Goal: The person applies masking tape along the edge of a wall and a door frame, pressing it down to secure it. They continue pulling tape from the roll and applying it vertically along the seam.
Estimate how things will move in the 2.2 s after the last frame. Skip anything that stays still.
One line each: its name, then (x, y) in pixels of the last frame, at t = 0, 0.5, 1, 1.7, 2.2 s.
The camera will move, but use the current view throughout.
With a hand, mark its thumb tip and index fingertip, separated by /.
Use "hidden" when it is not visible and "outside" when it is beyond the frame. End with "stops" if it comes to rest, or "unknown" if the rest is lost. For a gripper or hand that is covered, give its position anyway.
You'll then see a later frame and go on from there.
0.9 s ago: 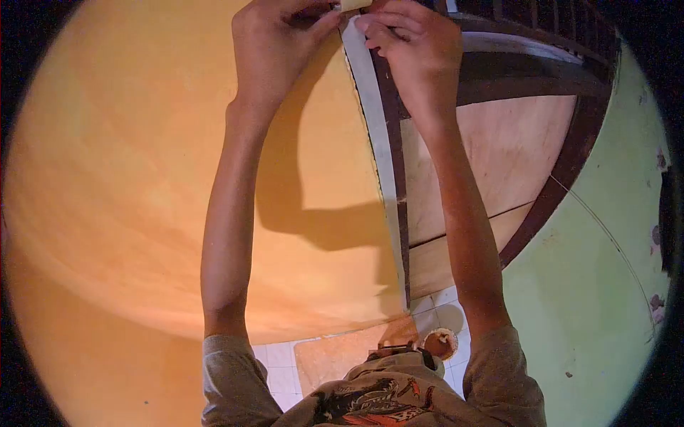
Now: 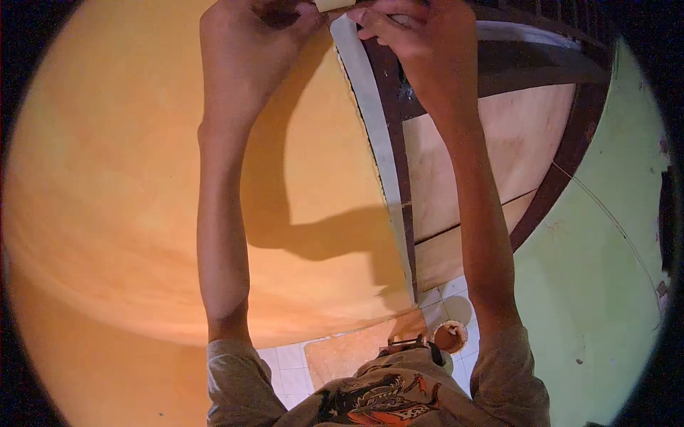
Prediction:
right hand: (368, 15)/outside (365, 15)/outside (367, 16)/outside (370, 12)/(378, 0) (350, 27)/(362, 10)

